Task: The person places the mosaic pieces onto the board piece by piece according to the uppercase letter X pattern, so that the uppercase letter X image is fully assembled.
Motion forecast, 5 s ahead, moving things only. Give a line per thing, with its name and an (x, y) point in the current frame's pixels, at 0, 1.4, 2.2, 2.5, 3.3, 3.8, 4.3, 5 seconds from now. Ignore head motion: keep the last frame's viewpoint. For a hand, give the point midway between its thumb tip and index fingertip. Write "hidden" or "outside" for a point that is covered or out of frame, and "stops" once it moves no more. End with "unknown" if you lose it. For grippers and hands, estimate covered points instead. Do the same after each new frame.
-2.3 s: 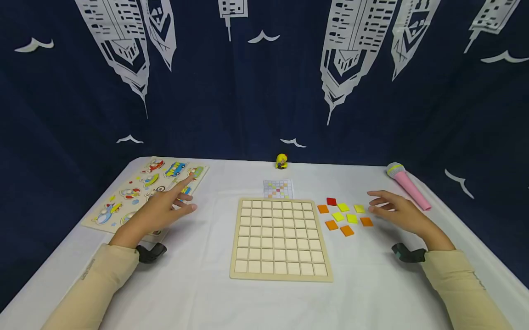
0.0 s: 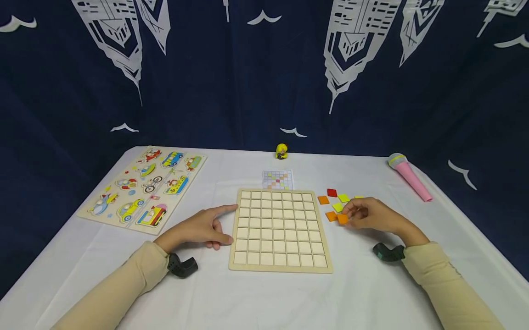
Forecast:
orange square tile: (343, 219) (312, 201) (288, 198) (281, 196) (263, 199) (258, 200) stops
right hand: (351, 221) (321, 203) (297, 200) (289, 198) (271, 200) (265, 202) (264, 203) (271, 202)

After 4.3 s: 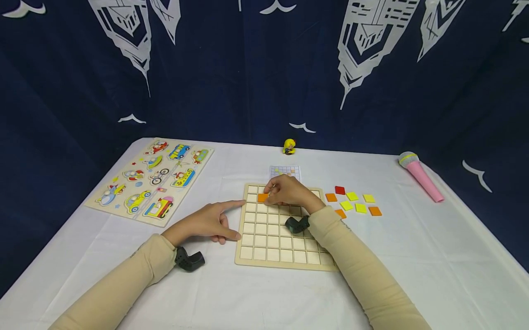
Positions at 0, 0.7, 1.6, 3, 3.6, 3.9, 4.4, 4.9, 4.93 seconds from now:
yellow square tile: (346, 205) (346, 205) hidden (347, 205) (345, 202) (340, 202) (330, 202) (319, 200) (318, 200)
right hand: (271, 199) (278, 199) (318, 192) (355, 206) (353, 204) (349, 204) (339, 204) (329, 203) (328, 203)

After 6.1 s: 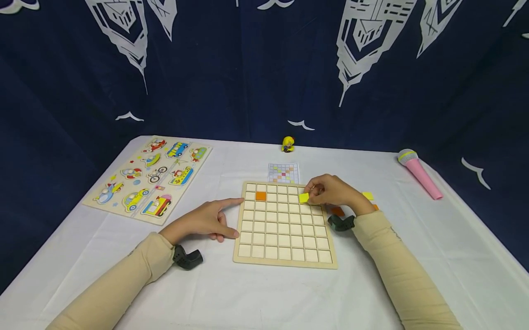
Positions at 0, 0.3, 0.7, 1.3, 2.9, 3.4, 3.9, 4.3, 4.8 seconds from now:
orange square tile: (337, 211) (337, 211) (337, 211) (337, 211) (338, 212) (335, 209) (328, 204) (321, 202) (305, 199)
right hand: (312, 199) (313, 200) (314, 199) (330, 198) (347, 214) (344, 210) (338, 206) (330, 204) (313, 201)

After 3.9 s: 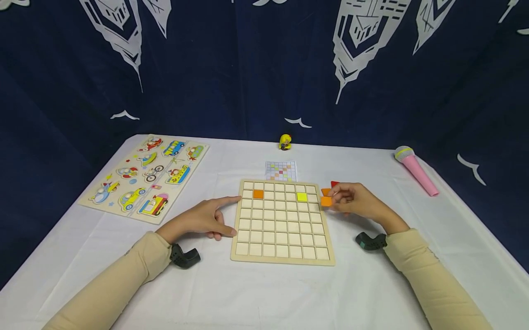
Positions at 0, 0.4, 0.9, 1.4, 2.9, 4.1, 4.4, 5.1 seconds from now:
orange square tile: (326, 202) (318, 200) (302, 197) (288, 199) (268, 204) stops
right hand: (336, 204) (328, 202) (311, 199) (296, 200) (280, 204) (327, 192) (343, 192) (366, 194)

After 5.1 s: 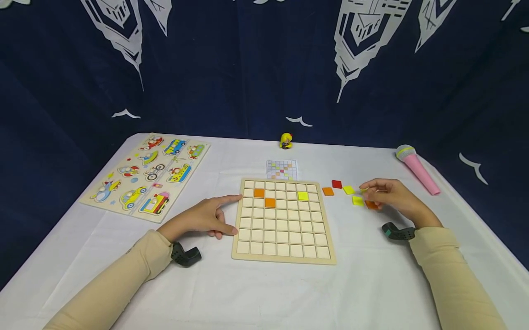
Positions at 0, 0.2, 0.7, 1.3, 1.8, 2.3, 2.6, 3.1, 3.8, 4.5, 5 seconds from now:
yellow square tile: (358, 201) (358, 201) (357, 201) (354, 196) (345, 195) (333, 196) (324, 196) (309, 197) (295, 202) stops
right hand: (367, 193) (366, 197) (366, 202) (362, 199) (354, 197) (343, 199) (334, 200) (318, 199) (304, 204) (306, 197) (330, 181)

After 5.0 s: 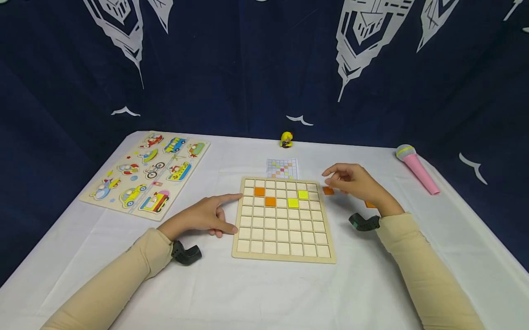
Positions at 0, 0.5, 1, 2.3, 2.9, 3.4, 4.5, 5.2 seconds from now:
red square tile: (337, 183) (337, 183) (336, 183) (326, 188) (314, 196) (301, 201) (282, 211) (282, 212)
right hand: (331, 180) (344, 179) (345, 184) (334, 191) (321, 200) (310, 204) (291, 214) (297, 204)

